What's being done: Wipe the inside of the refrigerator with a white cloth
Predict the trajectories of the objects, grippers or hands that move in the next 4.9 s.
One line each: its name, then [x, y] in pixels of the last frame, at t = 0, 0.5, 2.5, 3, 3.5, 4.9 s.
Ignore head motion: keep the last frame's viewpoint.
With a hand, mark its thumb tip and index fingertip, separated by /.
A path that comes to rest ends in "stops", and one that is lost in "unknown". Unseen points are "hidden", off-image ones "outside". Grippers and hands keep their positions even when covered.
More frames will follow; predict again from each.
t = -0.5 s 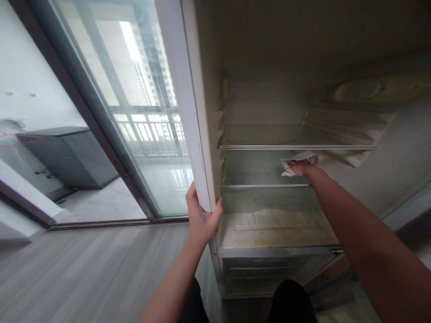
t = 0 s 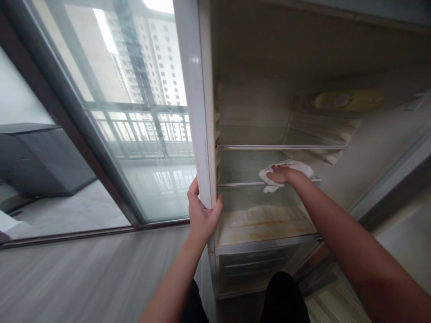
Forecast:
white cloth: hidden [232, 174] [286, 150] [285, 148] hidden [308, 198]

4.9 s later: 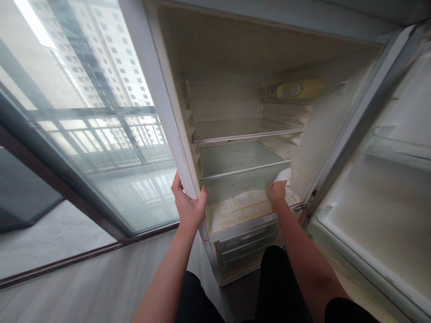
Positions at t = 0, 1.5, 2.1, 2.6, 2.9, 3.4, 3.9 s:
white cloth: [283, 179] hidden [245, 215] [232, 213] [271, 185] [241, 202] [242, 172]
left hand: [205, 189]/[180, 173] [196, 194]/[183, 182] stops

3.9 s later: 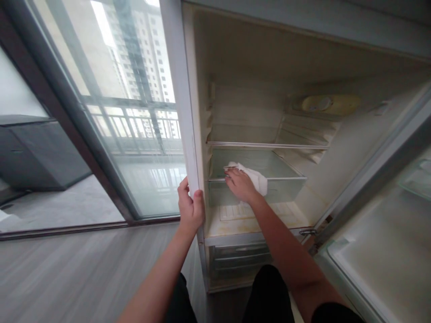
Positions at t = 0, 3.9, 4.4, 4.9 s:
white cloth: [251, 179] [248, 202] [262, 250] [260, 292]
clear plastic crisper drawer: [259, 188] [252, 184] [257, 210] [259, 208]
left hand: [199, 192]/[191, 175] [199, 192]/[191, 175] [200, 190]/[190, 175] [256, 308]/[262, 268]
right hand: [226, 175]/[222, 171] [255, 186]/[256, 195] [272, 227]/[268, 233] [263, 277]/[258, 267]

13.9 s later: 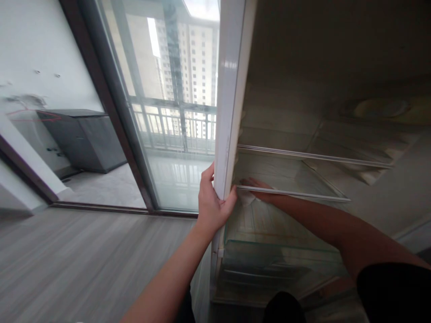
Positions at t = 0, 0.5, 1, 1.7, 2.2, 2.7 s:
white cloth: [246, 195] [297, 202] [285, 207] [255, 221] [282, 251] [305, 276]
right hand: [251, 189]/[242, 184] [302, 197]/[291, 193] [284, 244]/[289, 241] [269, 239]/[275, 248] unknown

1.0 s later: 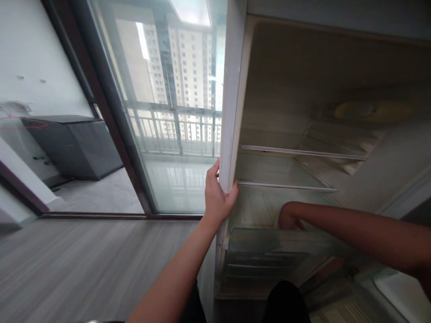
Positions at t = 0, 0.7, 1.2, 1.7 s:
white cloth: [281, 200] [255, 211] [280, 237] [301, 259]
right hand: [282, 233]/[286, 231] [269, 225]/[274, 233] unknown

